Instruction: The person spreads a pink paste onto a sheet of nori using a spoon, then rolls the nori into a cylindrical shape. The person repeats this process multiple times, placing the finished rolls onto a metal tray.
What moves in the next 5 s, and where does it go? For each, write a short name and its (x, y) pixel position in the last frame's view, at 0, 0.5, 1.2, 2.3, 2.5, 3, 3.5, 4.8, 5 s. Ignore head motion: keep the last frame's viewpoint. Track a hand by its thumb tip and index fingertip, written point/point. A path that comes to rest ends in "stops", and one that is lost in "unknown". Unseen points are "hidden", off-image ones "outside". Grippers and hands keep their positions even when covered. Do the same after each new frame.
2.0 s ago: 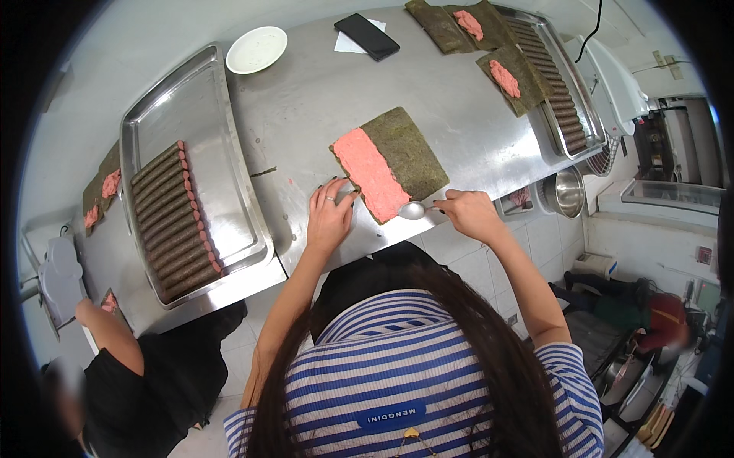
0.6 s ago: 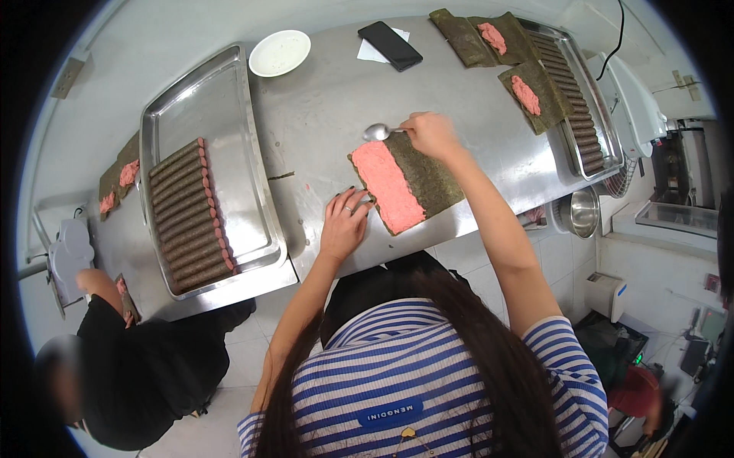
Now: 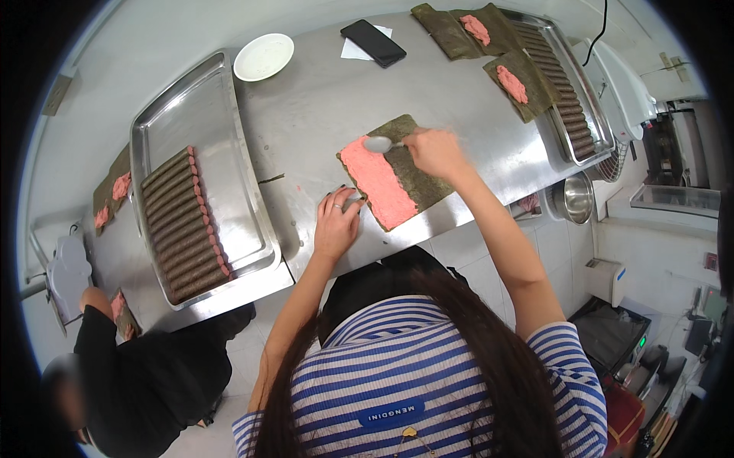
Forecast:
metal spoon: (392, 144) (424, 217) (423, 220) (395, 149) (403, 163) (429, 218) (417, 222) (396, 204) (401, 190)
right hand: (416, 148)/(410, 146) (445, 214)/(441, 214) (444, 232)/(438, 228) (417, 153)/(411, 154) (424, 167)/(419, 170) (454, 223)/(449, 223) (438, 243)/(434, 232) (414, 225)/(409, 212) (416, 212)/(413, 198)

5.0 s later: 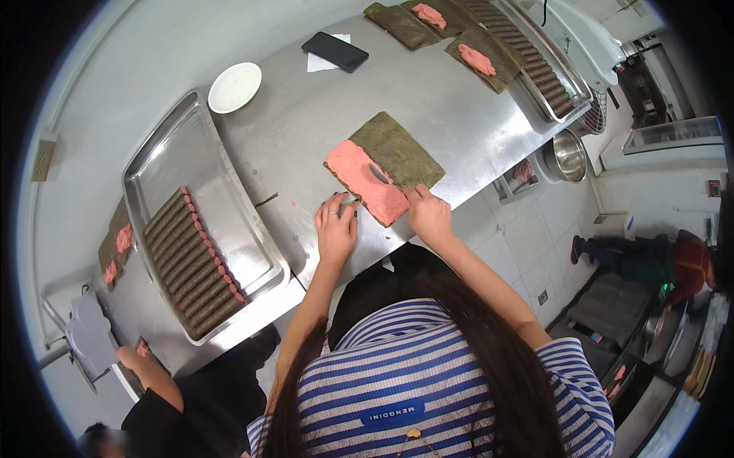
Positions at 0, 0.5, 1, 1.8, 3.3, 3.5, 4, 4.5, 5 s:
metal spoon: (392, 184) (385, 178) (363, 165) (375, 145) (369, 121) (454, 93) (493, 93) stops
right hand: (412, 203)/(406, 190) (403, 198)/(398, 183) (382, 180)/(378, 170) (398, 137)/(388, 138) (394, 128)/(386, 129) (458, 108)/(453, 100) (486, 110)/(490, 100) (403, 237)/(396, 229) (398, 221)/(398, 214)

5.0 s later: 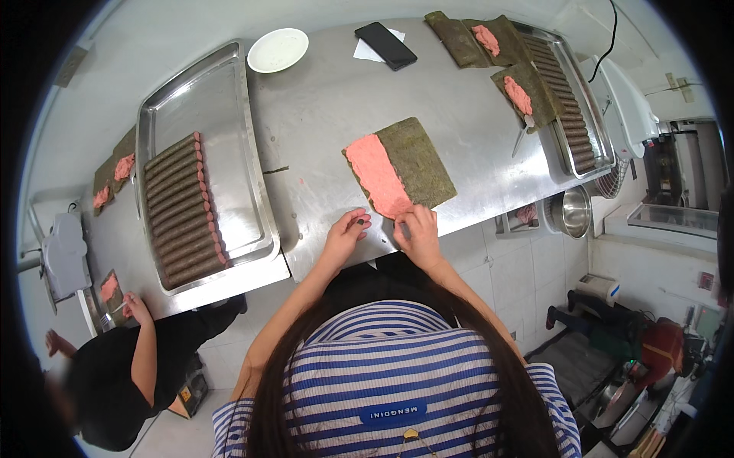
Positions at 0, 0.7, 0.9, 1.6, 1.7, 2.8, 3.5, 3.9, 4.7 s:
nori sheet spread with pink paste: (398, 172) (400, 172) (400, 170) (404, 167) (404, 166) (406, 166) (389, 190) stops
left hand: (362, 223)/(364, 211) (370, 182)/(357, 164) (376, 179)/(364, 159) (366, 181)/(381, 161) (367, 181)/(384, 163) (371, 161)/(387, 156) (356, 210)/(362, 198) (350, 207)/(357, 195) (349, 206)/(355, 196)
right hand: (398, 227)/(400, 220) (375, 253)/(378, 248) (369, 244)/(370, 234) (391, 211)/(394, 194) (391, 209)/(394, 194) (390, 191)/(394, 177) (386, 218)/(387, 210) (412, 223)/(412, 215) (405, 221)/(404, 213)

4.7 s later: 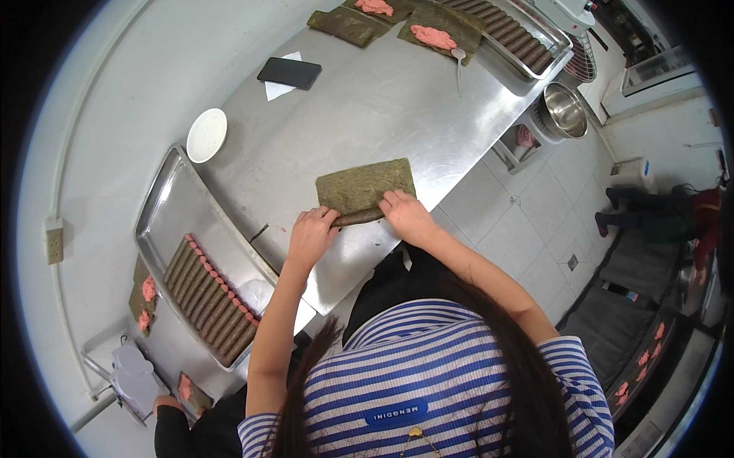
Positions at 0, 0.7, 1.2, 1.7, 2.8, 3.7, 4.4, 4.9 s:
left hand: (336, 229)/(336, 217) (333, 220)/(330, 204) (346, 219)/(346, 205) (343, 214)/(345, 200) (344, 211)/(343, 198) (341, 205)/(342, 191) (342, 198)/(341, 182) (339, 197)/(337, 186)
right hand: (392, 215)/(388, 208) (379, 218)/(368, 204) (388, 207)/(383, 196) (381, 207)/(375, 198) (407, 190)/(406, 186) (401, 189)/(398, 181) (365, 193)/(359, 182) (405, 183)/(401, 174)

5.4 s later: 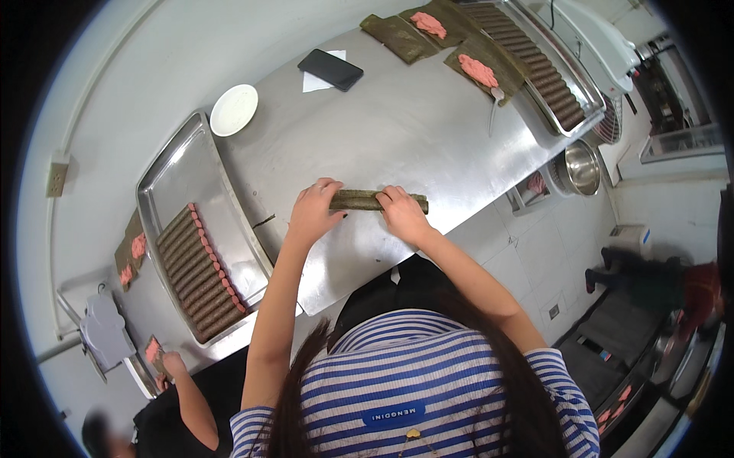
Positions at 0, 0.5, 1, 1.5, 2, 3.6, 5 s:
nori sheet spread with pink paste: (370, 200) (320, 186) (328, 188) stops
left hand: (340, 208)/(342, 187) (311, 210)/(308, 183) (322, 213)/(315, 184) unknown
right hand: (388, 210)/(381, 199) (330, 197)/(324, 185) (265, 107)/(249, 107) (319, 159)/(291, 169) (269, 127)/(256, 116) (322, 156)/(302, 155) (329, 174)/(305, 176)

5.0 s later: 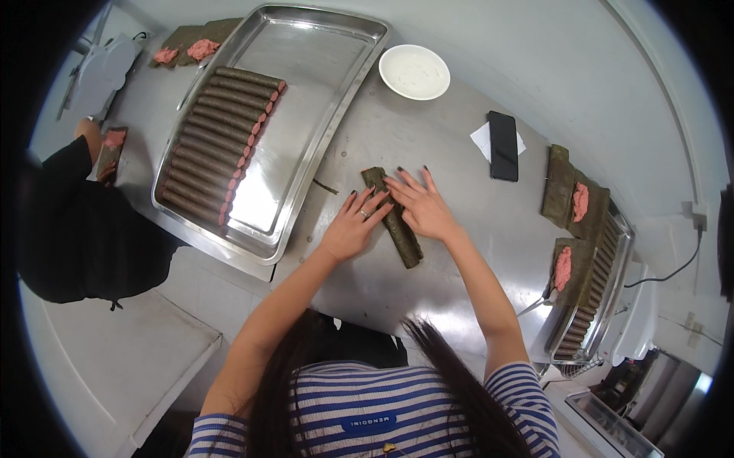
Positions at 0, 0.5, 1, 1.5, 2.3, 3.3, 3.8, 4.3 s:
metal spoon: (538, 301) (538, 301) (538, 301) (538, 301) (538, 301) (543, 292) (504, 287) (443, 289)
nori sheet spread with pink paste: (392, 216) (389, 210) (384, 222) (386, 232) (384, 224) (385, 232) stops
left hand: (368, 224)/(389, 203) (365, 215)/(382, 192) (361, 221)/(376, 211) (358, 220)/(373, 215) (356, 209)/(367, 205) (398, 252)/(410, 246) (403, 259)/(414, 250) (406, 260)/(415, 252)
right hand: (407, 210)/(391, 187) (386, 215)/(394, 196) (386, 233)/(386, 223) (402, 257)/(407, 244) (389, 238)/(395, 228) (535, 285)/(541, 292) (499, 300)/(499, 296) (440, 289)/(444, 289)

